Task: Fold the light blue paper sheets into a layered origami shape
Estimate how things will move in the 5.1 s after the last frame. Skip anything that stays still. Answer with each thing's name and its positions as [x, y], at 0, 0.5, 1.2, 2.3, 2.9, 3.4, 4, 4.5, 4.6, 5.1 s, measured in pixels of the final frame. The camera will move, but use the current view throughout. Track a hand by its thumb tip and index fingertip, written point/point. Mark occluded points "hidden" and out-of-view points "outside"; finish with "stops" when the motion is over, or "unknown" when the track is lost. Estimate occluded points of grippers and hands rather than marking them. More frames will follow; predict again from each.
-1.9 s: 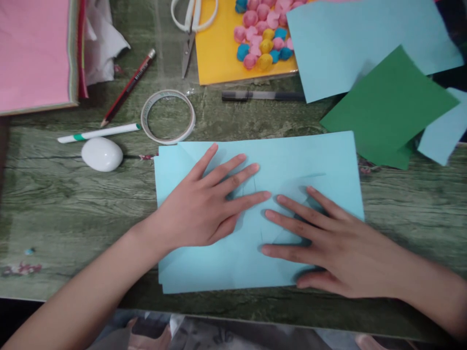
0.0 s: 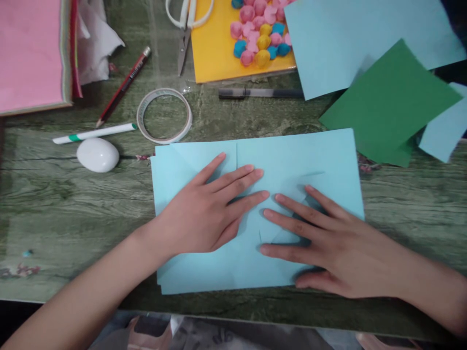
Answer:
right hand: [295, 275]/[263, 251] [294, 276]/[262, 250] [294, 277]/[262, 251] [288, 268]/[261, 241] stops

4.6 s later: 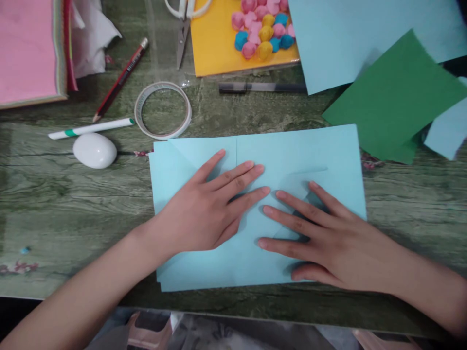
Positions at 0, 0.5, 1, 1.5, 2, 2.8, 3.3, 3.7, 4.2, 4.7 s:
left hand: [239, 213]/[268, 190] [240, 214]/[268, 190] [240, 214]/[268, 190] [240, 213]/[268, 189] [238, 213]/[267, 190] [238, 214]/[268, 191] [243, 216]/[267, 195] [246, 218]/[267, 190] [248, 232]/[267, 201] [252, 231]/[269, 202]

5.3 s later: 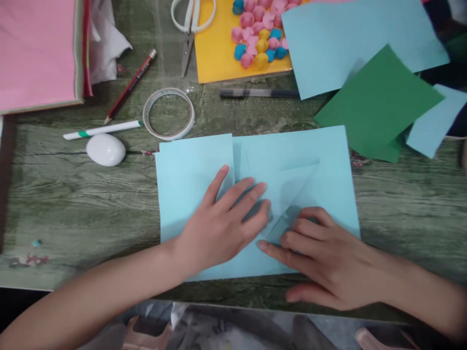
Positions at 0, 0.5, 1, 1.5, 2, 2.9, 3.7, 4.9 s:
left hand: [259, 223]/[265, 208] [267, 233]/[267, 206] [267, 240]/[268, 206] [266, 231]/[267, 206] [270, 238]/[267, 205] [275, 250]/[263, 181] [240, 207]/[258, 175] [241, 219]/[266, 191]
right hand: [287, 297]/[263, 248] [286, 258]/[274, 229] [284, 259]/[273, 232] [283, 260]/[274, 234] [283, 269]/[270, 231] [283, 260]/[259, 232] [283, 263]/[259, 233] unknown

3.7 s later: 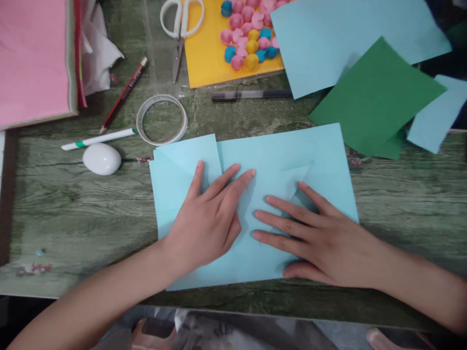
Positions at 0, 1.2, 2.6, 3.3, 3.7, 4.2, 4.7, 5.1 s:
left hand: [236, 212]/[252, 179] [238, 223]/[261, 194] [232, 208]/[254, 185] [230, 209]/[252, 185] [228, 206]/[248, 177] [230, 208]/[253, 186] [228, 207]/[250, 182] unknown

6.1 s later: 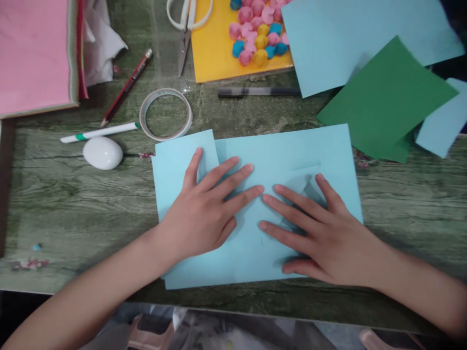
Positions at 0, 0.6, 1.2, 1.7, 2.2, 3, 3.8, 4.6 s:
left hand: [231, 209]/[261, 189] [243, 222]/[264, 194] [254, 231]/[270, 201] [268, 232]/[268, 201] [270, 241]/[270, 201] [269, 242]/[279, 205] [268, 242]/[278, 206] [265, 241]/[277, 207]
right hand: [280, 263]/[262, 227] [281, 266]/[262, 227] [284, 277]/[267, 237] [287, 290]/[269, 247] [293, 276]/[268, 241] [306, 247]/[283, 223] [319, 213]/[301, 189] [334, 188]/[319, 168]

